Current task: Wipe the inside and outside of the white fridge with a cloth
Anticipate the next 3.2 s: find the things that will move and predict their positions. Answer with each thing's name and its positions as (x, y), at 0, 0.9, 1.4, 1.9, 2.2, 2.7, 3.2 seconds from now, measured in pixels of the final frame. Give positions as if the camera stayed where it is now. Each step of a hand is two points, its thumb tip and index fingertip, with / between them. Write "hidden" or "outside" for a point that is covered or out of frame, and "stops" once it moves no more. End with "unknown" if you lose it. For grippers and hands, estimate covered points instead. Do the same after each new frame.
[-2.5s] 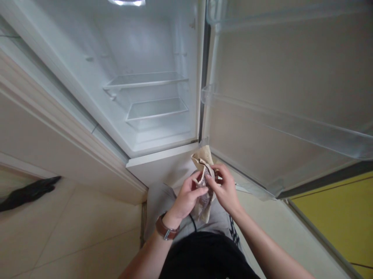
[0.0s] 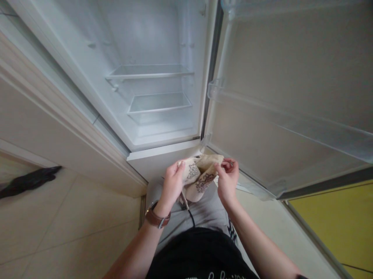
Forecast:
beige patterned cloth: (199, 176) (199, 165) (197, 179) (194, 184) (196, 187) (197, 186) (201, 195)
left hand: (187, 161)/(191, 160) (195, 158)/(201, 156) (192, 166)/(200, 167) (167, 162)/(183, 164) (187, 192)/(190, 180) (189, 192)/(188, 165) (184, 180)/(185, 174)
right hand: (216, 162)/(226, 160) (195, 174)/(190, 169) (208, 185)/(211, 163) (213, 164)/(209, 163) (211, 186)/(207, 170) (209, 188)/(210, 164) (216, 174)/(215, 172)

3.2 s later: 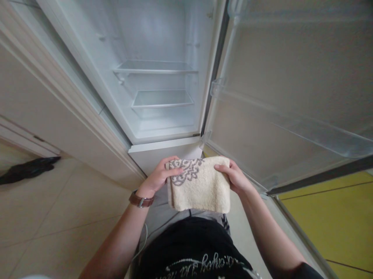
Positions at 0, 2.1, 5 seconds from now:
beige patterned cloth: (199, 184) (247, 174) hidden
fridge door with clear shelves: (283, 88) (294, 78) (290, 78)
left hand: (184, 169)/(185, 165) (245, 169)/(240, 170) unknown
right hand: (214, 165)/(213, 164) (287, 174)/(327, 177) (287, 178)/(323, 179)

